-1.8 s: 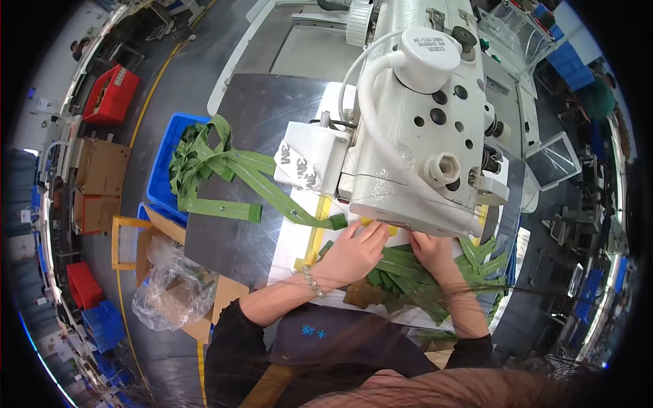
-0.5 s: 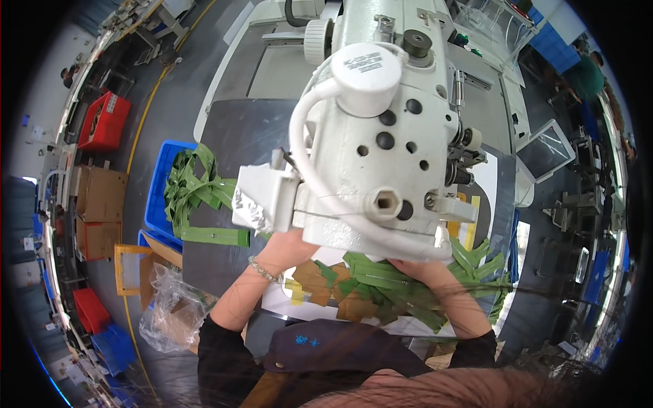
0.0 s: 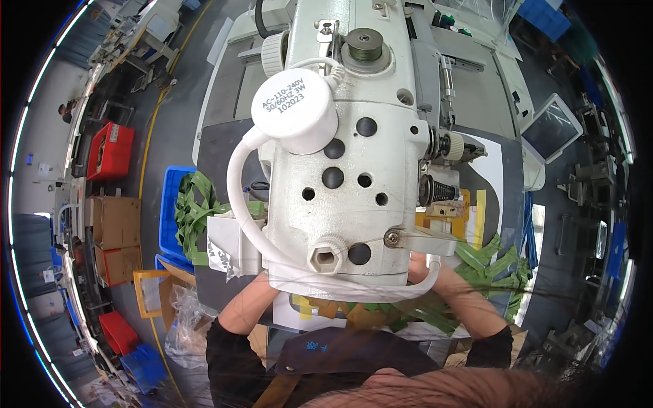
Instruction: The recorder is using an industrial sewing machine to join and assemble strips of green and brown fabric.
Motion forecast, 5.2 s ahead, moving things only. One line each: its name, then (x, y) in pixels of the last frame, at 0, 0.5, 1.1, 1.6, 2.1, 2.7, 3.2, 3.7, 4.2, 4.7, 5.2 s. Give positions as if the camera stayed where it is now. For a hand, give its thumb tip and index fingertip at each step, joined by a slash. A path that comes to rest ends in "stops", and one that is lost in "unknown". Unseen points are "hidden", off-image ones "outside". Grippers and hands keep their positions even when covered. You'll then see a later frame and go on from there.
green zipper strip: (467, 253) (462, 249) (465, 249) (449, 242) (442, 237) (443, 237) (448, 241) (451, 239) (448, 238) (450, 237) (461, 231)
left hand: (325, 244)/(330, 237) (335, 252)/(343, 239) (350, 248)/(361, 240) (359, 243)/(364, 230) (346, 242)/(351, 227) (354, 249)/(358, 229) (349, 248)/(359, 232) (349, 246)/(357, 231) (350, 247)/(360, 230) (343, 242)/(345, 228) (341, 214)/(347, 199)
right hand: (385, 264)/(383, 254) (388, 260)/(386, 247) (391, 257)/(390, 247) (378, 254)/(373, 238) (377, 249)/(373, 234) (377, 250)/(372, 235) (376, 251)/(374, 241) (376, 248)/(375, 238) (378, 249)/(374, 236) (381, 250)/(378, 242) (388, 239)/(383, 228)

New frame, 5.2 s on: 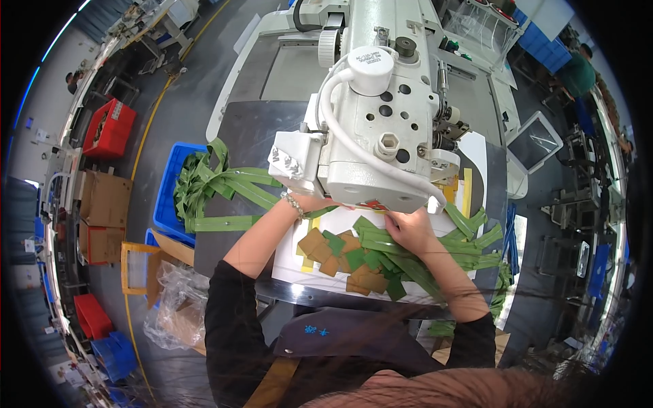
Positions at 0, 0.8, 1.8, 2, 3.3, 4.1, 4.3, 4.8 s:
green zipper strip: (453, 214) (455, 216) (385, 224) (394, 243) (305, 279) (295, 205) (256, 178) (261, 182)
pile of green and brown fabric patches: (345, 259) (345, 259) (345, 259) (345, 259) (345, 259) (345, 259) (345, 259) (355, 272)
green zipper strip: (255, 194) (255, 194) (255, 194) (255, 194) (255, 194) (240, 196) (207, 199) (209, 196)
green zipper strip: (227, 223) (227, 223) (227, 223) (227, 223) (227, 223) (220, 223) (203, 220) hidden
left hand: (348, 194)/(354, 182) (353, 216)/(345, 198) (350, 225)/(342, 220) (352, 230)/(346, 221) (328, 242)/(347, 205) (290, 231)/(302, 216) (243, 203)/(252, 183) (349, 307)/(375, 309)
right hand: (389, 219)/(385, 208) (399, 196)/(403, 182) (389, 230)/(384, 212) (394, 252)/(381, 230) (321, 360)/(283, 297) (385, 306)/(375, 287) (384, 298)/(376, 277) (388, 301)/(389, 276)

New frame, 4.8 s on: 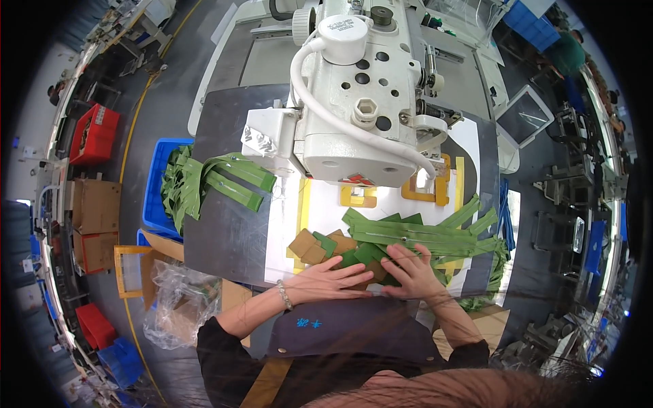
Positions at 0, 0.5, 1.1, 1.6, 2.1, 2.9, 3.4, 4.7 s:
small green and brown fabric patch: (303, 244) (303, 244) (298, 239) (360, 257) (369, 251) (361, 230) (360, 226) (369, 224)
pile of green and brown fabric patches: (345, 255) (348, 252) (346, 256) (355, 273) stops
left hand: (343, 292)/(370, 293) (349, 289)/(368, 281) (298, 252)/(304, 226) (360, 263)/(363, 250) (362, 269)/(370, 260) (358, 234)/(353, 235) (360, 230)/(352, 233) (368, 227)/(353, 233)
right hand: (383, 283)/(382, 258) (383, 278)/(383, 251) (382, 271)/(382, 252) (368, 262)/(363, 255) (376, 250)/(378, 256) (363, 241)/(366, 232) (363, 235)/(366, 229) (374, 232)/(375, 231)

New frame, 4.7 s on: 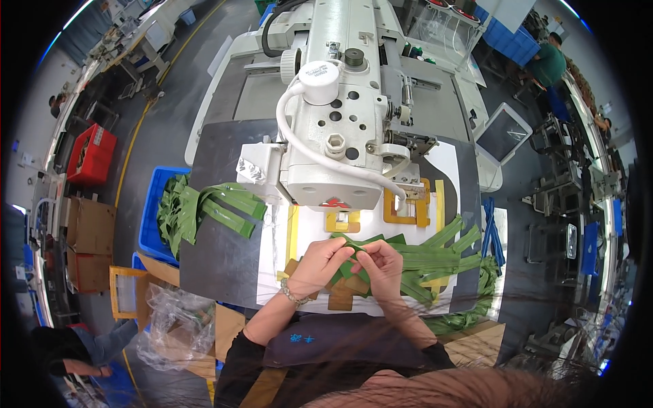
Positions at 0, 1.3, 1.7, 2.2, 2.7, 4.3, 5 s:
small green and brown fabric patch: (353, 247) (344, 254) (343, 258) (343, 258) (344, 255) (342, 215) (344, 216)
left hand: (352, 249)/(339, 255) (345, 264)/(338, 267) (338, 266)/(330, 270) (339, 260)/(330, 266) (340, 257)/(324, 264) (349, 256)/(344, 234) (334, 246)/(337, 220)
right hand: (358, 253)/(359, 253) (347, 262)/(355, 267) (345, 264)/(352, 270) (341, 268)/(350, 272) (342, 264)/(349, 269) (344, 209)/(347, 214) (364, 228)/(354, 220)

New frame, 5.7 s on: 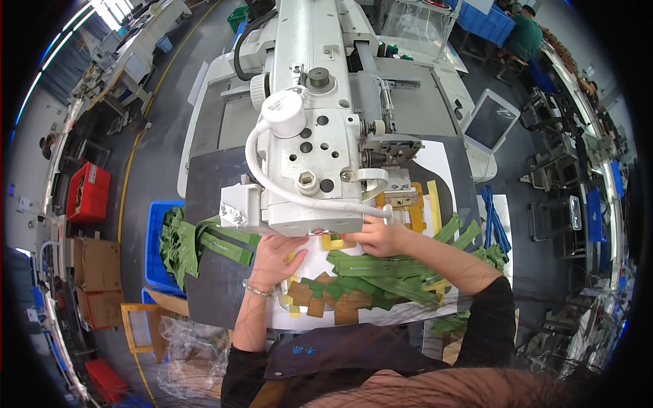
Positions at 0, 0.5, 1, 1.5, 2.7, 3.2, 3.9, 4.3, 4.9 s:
green zipper strip: hidden hidden (386, 258) (383, 260) (390, 263) (393, 229) (381, 223) (384, 225) (389, 225)
left hand: (304, 252)/(306, 242) (306, 262)/(308, 253) (355, 270)/(359, 259) (364, 267)/(358, 264) (360, 270)/(350, 265) (353, 250)/(358, 234) (331, 277)/(334, 265) (332, 279)/(335, 268) (325, 274)/(329, 261)
right hand: (363, 241)/(346, 238) (362, 244)/(347, 238) (398, 255)/(394, 246) (397, 270)/(402, 260) (414, 287)/(416, 276) (428, 222)/(424, 218) (379, 234)/(364, 231) (381, 234)/(359, 225) (375, 225)/(359, 211)

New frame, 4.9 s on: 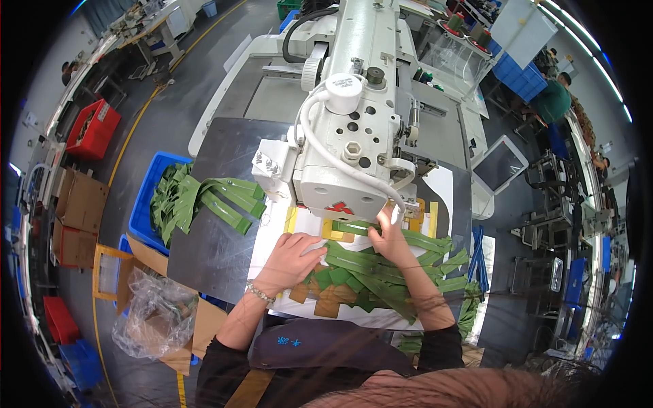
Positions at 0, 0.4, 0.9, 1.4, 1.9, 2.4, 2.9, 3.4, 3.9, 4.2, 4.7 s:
green zipper strip: (388, 233) (408, 237) (415, 239) stops
left hand: (317, 263)/(325, 251) (322, 268)/(329, 259) (344, 272)/(349, 254) (343, 273)/(349, 251) (343, 272)/(349, 251) (343, 269)/(349, 251) (343, 270)/(349, 251) (343, 271)/(351, 251) stops
right hand: (374, 229)/(363, 212) (374, 226)/(368, 212) (371, 239)/(363, 229) (375, 242)/(363, 232) (376, 243)/(364, 232) (375, 243)/(365, 232) (373, 241)/(366, 231) (373, 242)/(366, 231) (374, 241)/(366, 231) (375, 242)/(366, 232) (374, 247)/(367, 237)

